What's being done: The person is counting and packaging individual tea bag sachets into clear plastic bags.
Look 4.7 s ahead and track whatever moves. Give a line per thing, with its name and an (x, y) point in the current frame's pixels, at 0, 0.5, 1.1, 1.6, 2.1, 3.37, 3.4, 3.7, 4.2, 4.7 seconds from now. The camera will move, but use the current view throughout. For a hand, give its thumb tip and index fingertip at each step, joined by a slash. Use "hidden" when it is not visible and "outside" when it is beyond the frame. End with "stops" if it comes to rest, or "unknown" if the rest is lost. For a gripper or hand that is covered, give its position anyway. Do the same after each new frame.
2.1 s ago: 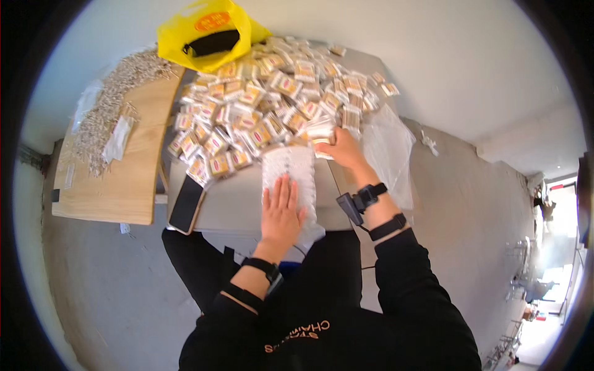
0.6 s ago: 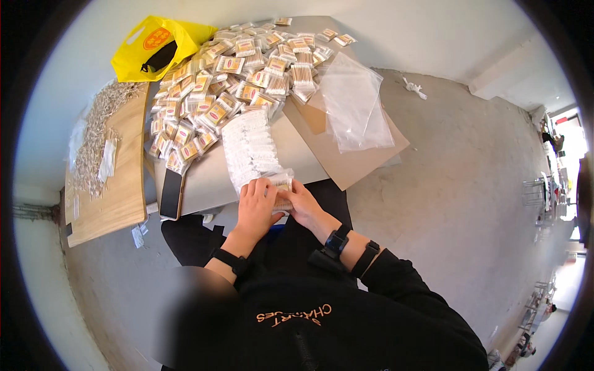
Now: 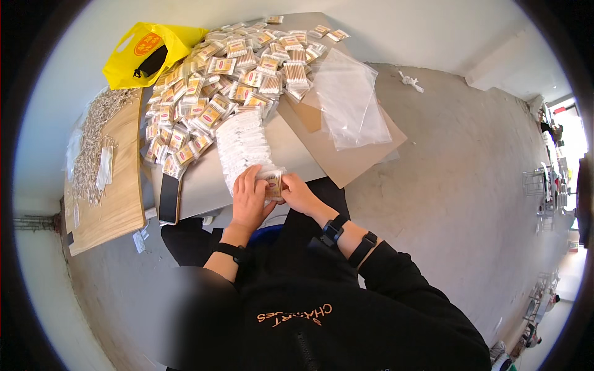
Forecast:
left hand: (272, 200)/(265, 188) (272, 198)/(268, 181) (272, 198)/(268, 173) (264, 193)/(259, 171) (264, 191)/(260, 170) (264, 185)/(257, 176) (263, 185)/(256, 176) (260, 187)/(255, 175) (249, 191)/(247, 190) (240, 191)/(237, 190)
right hand: (279, 190)/(274, 186) (278, 189)/(278, 187) (281, 181)/(275, 177) (271, 173)/(271, 177) (278, 187)/(280, 190) (279, 179)/(283, 176) (277, 180)/(282, 177) (270, 188)/(275, 160) (262, 185)/(253, 166) (266, 178)/(260, 158)

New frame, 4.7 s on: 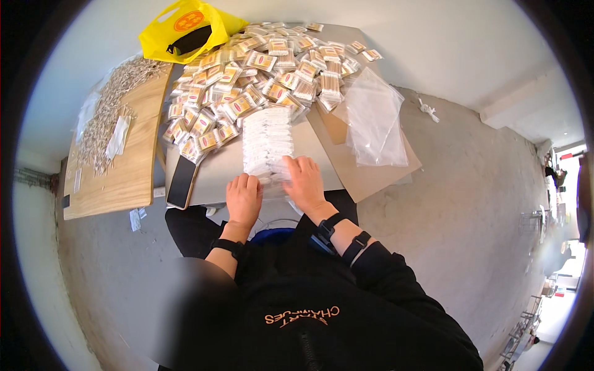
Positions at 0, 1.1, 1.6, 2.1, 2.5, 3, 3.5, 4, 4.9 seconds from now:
clear plastic bag filled with packets: (267, 148) (287, 166) (291, 165) (291, 168) (275, 160) (276, 162) (272, 161) (277, 164) (251, 156)
left hand: (259, 188)/(257, 186) (251, 147)/(249, 141) (258, 142)/(257, 141) (265, 139)/(266, 137) (248, 141)/(245, 129) (256, 170)/(255, 163) (229, 161)/(228, 157) (267, 175)/(271, 149) (210, 133)/(215, 139)
right hand: (287, 179)/(287, 159) (312, 132)/(309, 129) (297, 146)/(292, 127) (293, 181)/(281, 155) (298, 165)/(298, 156) (312, 152)/(303, 134) (313, 152)/(317, 145) (300, 157)/(304, 152) (299, 160)/(298, 168)

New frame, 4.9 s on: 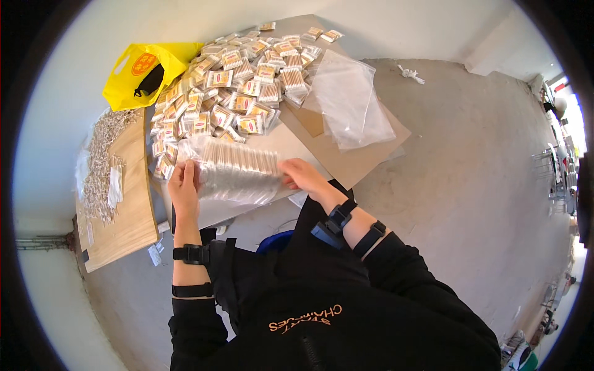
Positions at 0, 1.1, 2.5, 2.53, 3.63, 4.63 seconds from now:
clear plastic bag filled with packets: (234, 172) (258, 183) (266, 190) (265, 190) (268, 188) (266, 184)
left hand: (189, 161)/(195, 165) (215, 191)/(218, 188) (230, 195)/(236, 197) (230, 195)/(235, 196) (232, 189)/(232, 192) (225, 187)/(229, 195)
right hand: (282, 162)/(285, 169) (289, 149)/(285, 156) (295, 154)/(290, 152) (294, 155)/(289, 152) (295, 156)/(292, 155) (250, 177)/(251, 154)

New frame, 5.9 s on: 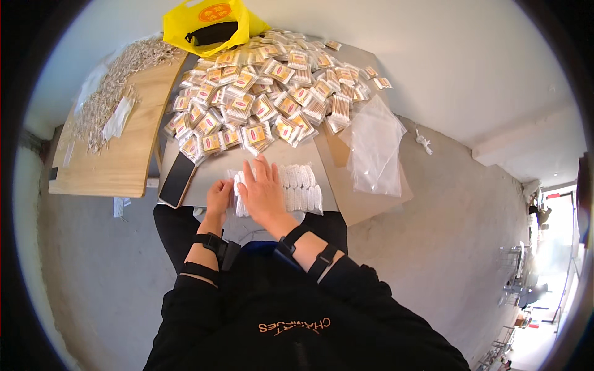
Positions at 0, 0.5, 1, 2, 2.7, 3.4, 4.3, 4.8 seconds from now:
clear plastic bag filled with packets: (277, 189) (283, 188) (274, 190) (267, 193) (262, 193) (264, 188) stops
left hand: (230, 179)/(234, 184) (233, 180)/(237, 184) (238, 176)/(235, 180) (227, 178)/(229, 181) (225, 185)/(227, 189) (220, 177)/(220, 181) stops
right hand: (240, 187)/(244, 164) (316, 156)/(325, 153) (304, 171)/(311, 173) (280, 203)/(299, 176) (301, 177)/(297, 172) (298, 175)/(304, 165) (313, 164)/(312, 159) (303, 176)/(312, 167)

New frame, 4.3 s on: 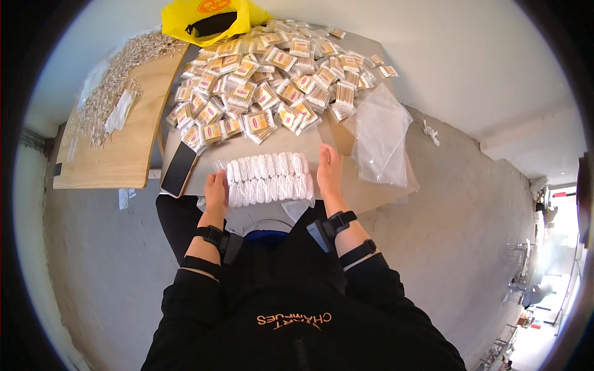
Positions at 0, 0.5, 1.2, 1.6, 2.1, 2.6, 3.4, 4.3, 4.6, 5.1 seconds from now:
clear plastic bag filled with packets: (268, 179) (269, 180) (269, 180) (270, 180) (272, 181) (274, 181) (274, 180) (278, 164) (292, 171) (290, 168)
left hand: (221, 170)/(225, 173) (222, 170)/(226, 174) (225, 171)/(229, 174) (225, 172)/(229, 175) (226, 172)/(230, 175) (227, 172)/(231, 175) (229, 172)/(232, 175) (265, 151)/(264, 149) (286, 155)/(289, 149) (264, 165)/(258, 143)
right hand: (316, 153)/(316, 149) (306, 166)/(315, 156) (296, 169)/(307, 153) (291, 170)/(297, 152) (281, 170)/(285, 153) (273, 173)/(276, 154) (259, 173)/(262, 154) (297, 149)/(301, 124) (312, 150)/(308, 134) (329, 144)/(327, 137)

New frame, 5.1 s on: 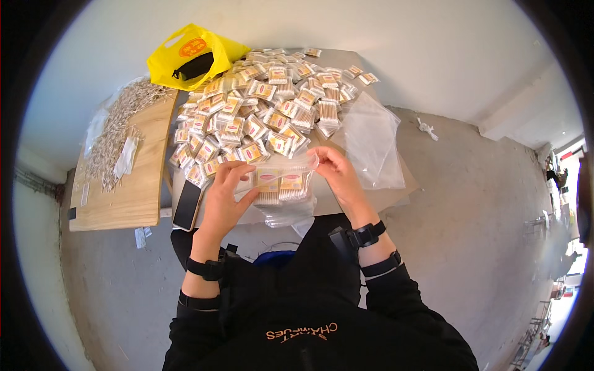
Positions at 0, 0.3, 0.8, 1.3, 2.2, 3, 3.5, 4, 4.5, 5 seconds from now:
left hand: (257, 191)/(249, 172) (251, 190)/(248, 185) (258, 183)/(258, 170) (261, 189)/(261, 182) (283, 177)/(281, 172) stops
right hand: (314, 162)/(311, 156) (321, 158)/(319, 154) (321, 161)/(315, 152) (309, 165)/(309, 161) (314, 166)/(312, 164) (308, 178)/(309, 171) (308, 177)/(309, 171) (309, 176)/(309, 171) (308, 175)/(308, 170) (312, 175)/(313, 170)

